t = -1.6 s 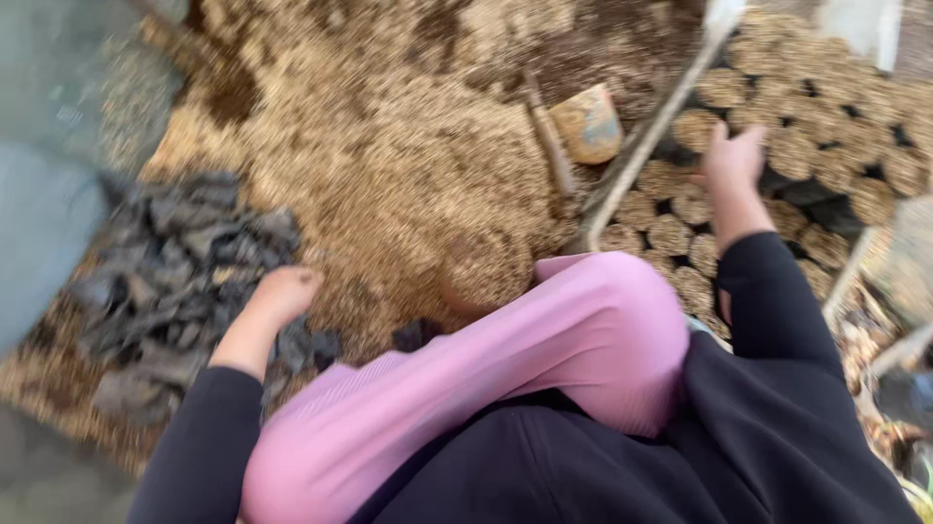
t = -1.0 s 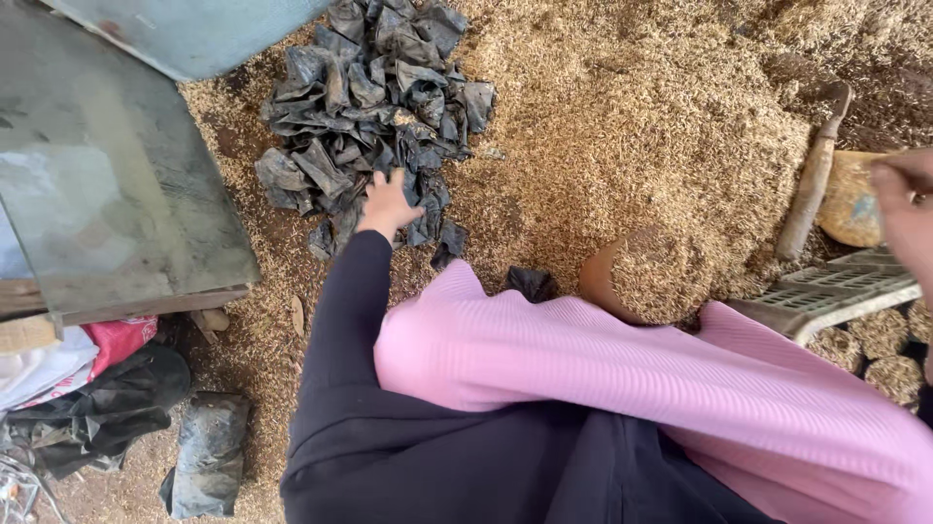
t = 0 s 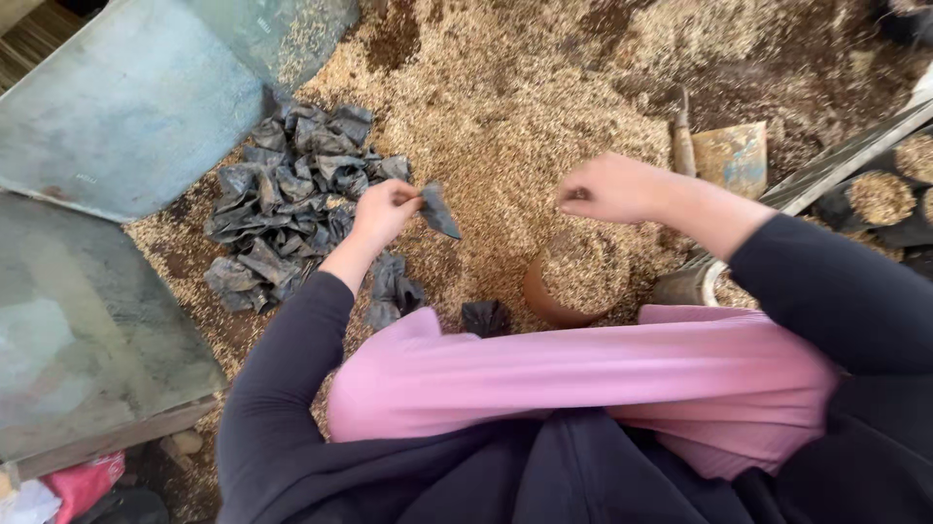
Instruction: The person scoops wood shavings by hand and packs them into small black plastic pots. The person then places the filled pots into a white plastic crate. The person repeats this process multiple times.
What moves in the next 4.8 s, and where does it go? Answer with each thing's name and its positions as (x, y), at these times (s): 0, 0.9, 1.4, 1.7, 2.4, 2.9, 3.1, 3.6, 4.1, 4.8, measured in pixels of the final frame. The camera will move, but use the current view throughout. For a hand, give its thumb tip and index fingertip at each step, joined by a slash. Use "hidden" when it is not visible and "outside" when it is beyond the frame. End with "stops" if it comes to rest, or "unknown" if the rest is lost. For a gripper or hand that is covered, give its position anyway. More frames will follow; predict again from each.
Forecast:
small black plastic pot: (437, 211) (532, 178) (513, 175) (506, 193) (564, 225) (567, 235) (579, 236) (576, 245) stops
left hand: (425, 198)/(421, 190) (523, 174)/(506, 155) (487, 170)/(497, 156) (483, 184)/(488, 184) (545, 223)/(562, 209) (560, 237)/(570, 224) (564, 242)/(574, 222) (561, 240)/(579, 226) (564, 249)/(566, 244) (558, 240)/(574, 230)
right hand: (558, 209)/(563, 204) (543, 168)/(539, 167) (535, 168)/(540, 167) (540, 262)/(509, 242) (561, 180)/(552, 168) (581, 233)/(572, 226) (597, 181)/(592, 184) (563, 221)/(567, 211) (589, 234)/(576, 206) (568, 220)/(580, 195)

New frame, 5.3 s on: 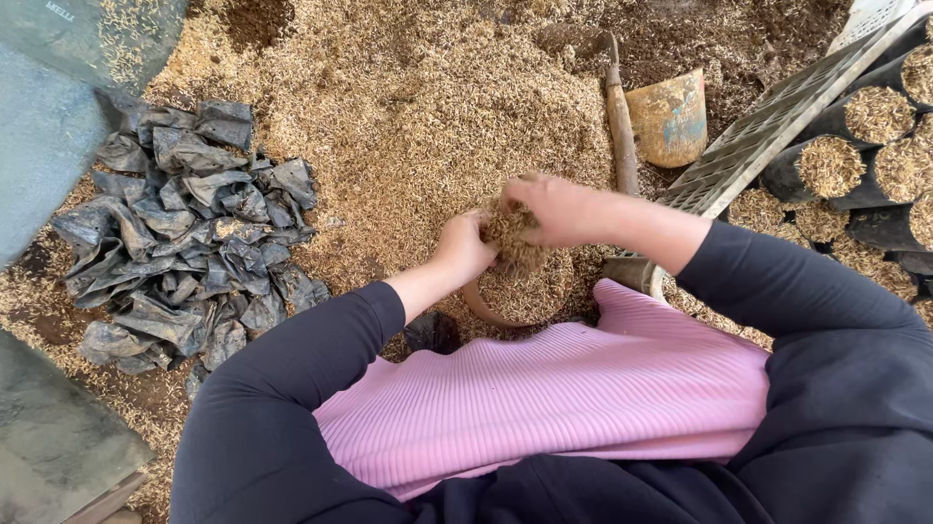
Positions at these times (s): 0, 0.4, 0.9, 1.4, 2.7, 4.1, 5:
left hand: (492, 247)/(500, 232) (491, 248)/(502, 231) (488, 259)/(502, 231) (495, 254)/(505, 225) (477, 269)/(487, 258) (475, 273)/(484, 264) (482, 270)/(491, 259)
right hand: (524, 243)/(507, 214) (521, 263)/(512, 253) (517, 265)/(509, 261) (507, 202)/(516, 173) (518, 254)/(500, 231) (520, 254)/(500, 246) (518, 258)/(502, 245)

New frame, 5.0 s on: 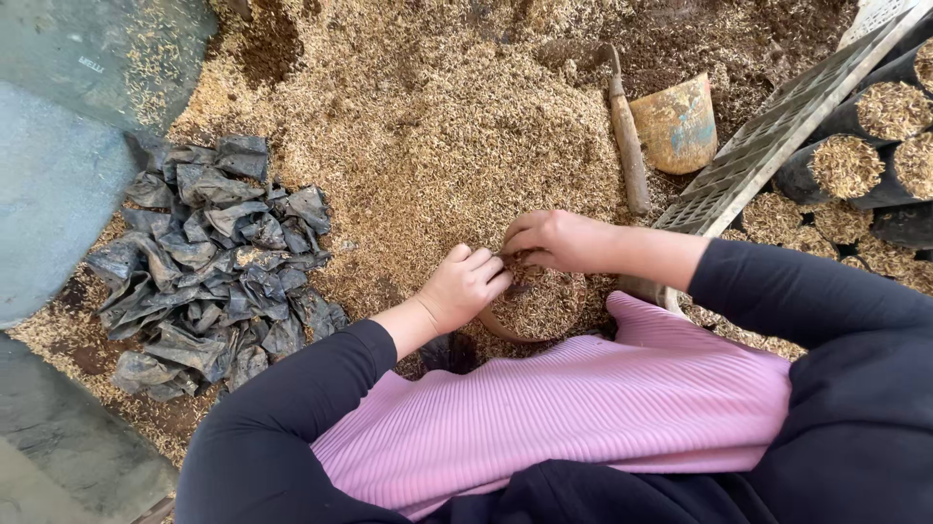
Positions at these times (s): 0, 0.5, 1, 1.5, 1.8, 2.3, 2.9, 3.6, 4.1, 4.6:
left hand: (492, 287)/(500, 275) (501, 287)/(504, 282) (493, 296)/(506, 285) (501, 309)/(504, 303) (505, 308)/(505, 304) (523, 297)/(525, 291) (510, 248)/(503, 251) (501, 260)/(504, 266) (501, 270)/(504, 277) (502, 268)/(497, 270)
right hand: (527, 273)/(511, 260) (536, 277)/(519, 273) (534, 276)/(514, 261) (535, 275)/(515, 261) (539, 288)/(522, 278) (543, 270)/(524, 265) (519, 227)/(512, 217) (530, 259)/(515, 242) (532, 277)/(517, 267) (532, 260)/(522, 248)

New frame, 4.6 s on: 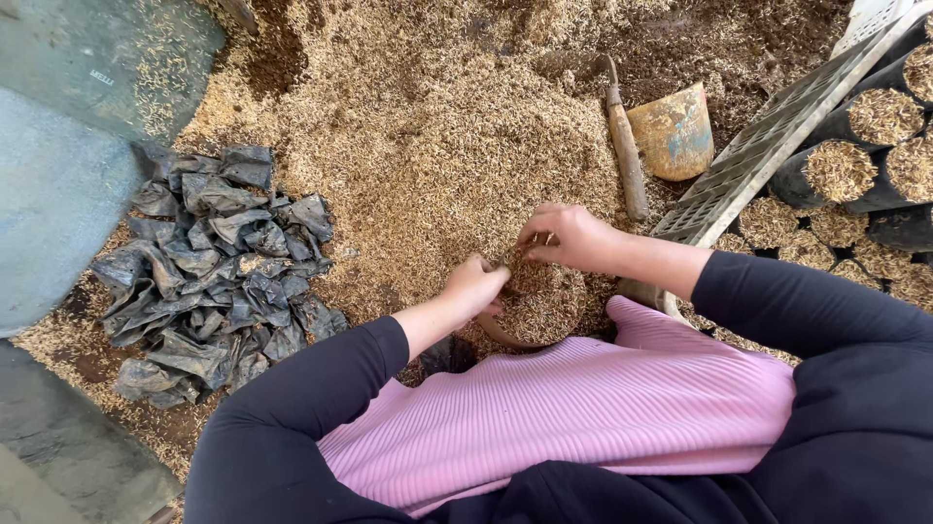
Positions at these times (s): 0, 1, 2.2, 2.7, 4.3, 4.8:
small black plastic pot: (525, 271) (514, 275) (524, 274) (522, 274) (873, 248) (857, 217)
left hand: (503, 275)/(497, 277) (505, 261)/(494, 270) (505, 261)/(488, 256) (513, 259)/(517, 246) (430, 235)/(430, 244) (316, 277)/(309, 277)
right hand: (531, 266)/(521, 254) (532, 276)/(517, 259) (533, 266)/(524, 257) (545, 292)/(525, 278) (914, 251)/(929, 238) (873, 208)/(867, 218)

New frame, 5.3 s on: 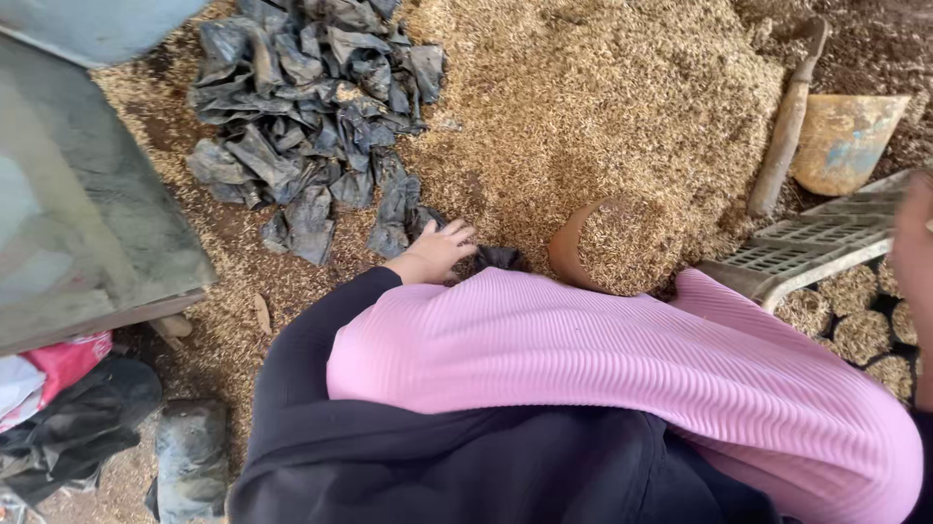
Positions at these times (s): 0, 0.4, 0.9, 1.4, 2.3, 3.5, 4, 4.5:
small black plastic pot: (420, 227) (439, 178) (590, 103) (589, 104) (576, 141) (576, 141) (588, 156) (582, 151)
left hand: (455, 281)/(482, 248) (452, 159)/(431, 156) (581, 81)/(565, 90) (605, 84)/(590, 93) (562, 125)/(555, 98) (562, 150)/(571, 147) (578, 141)/(596, 127) (583, 162)/(587, 152)
right hand: (864, 193)/(889, 201) (662, 135)/(670, 135) (620, 85)/(609, 97) (605, 116)/(598, 117) (606, 173)/(600, 138) (623, 155)/(600, 148) (615, 173)/(616, 142) (601, 167)/(599, 136)

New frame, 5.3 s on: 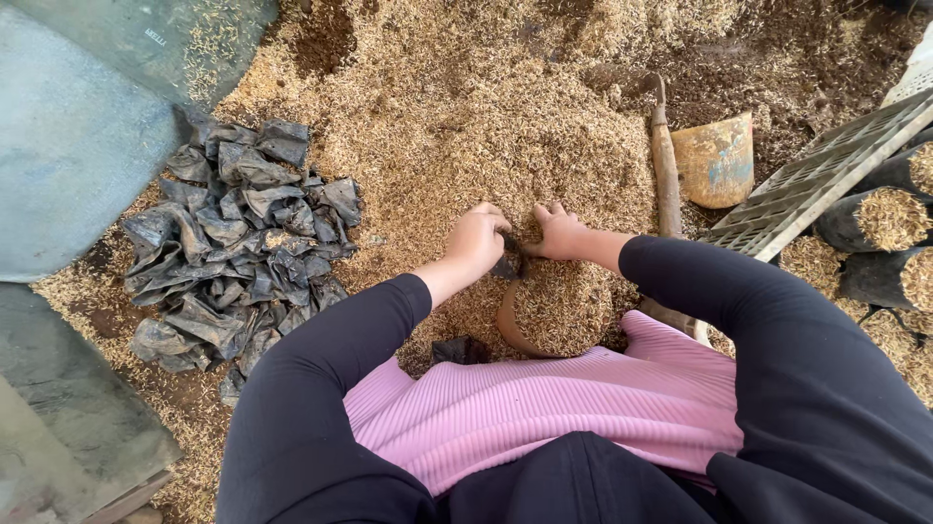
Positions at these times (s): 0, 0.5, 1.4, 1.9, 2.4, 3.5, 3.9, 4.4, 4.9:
small black plastic pot: (509, 253) (517, 246) (503, 243) (503, 244) (508, 249) (498, 248) (538, 266) (555, 282) (554, 280)
left hand: (497, 231)/(512, 229) (501, 256)/(507, 240) (483, 245)/(491, 220) (494, 255)/(498, 244) (490, 250)/(508, 232) (489, 254)/(496, 221) (522, 275)/(533, 237) (538, 282)/(551, 255) (536, 267)/(550, 255)
right hand: (523, 259)/(530, 216) (512, 240)/(512, 219) (534, 240)/(508, 213) (526, 250)/(505, 230) (528, 254)/(532, 207) (521, 262)/(503, 243) (537, 259)/(547, 242) (560, 221)/(589, 205) (561, 243)/(551, 229)

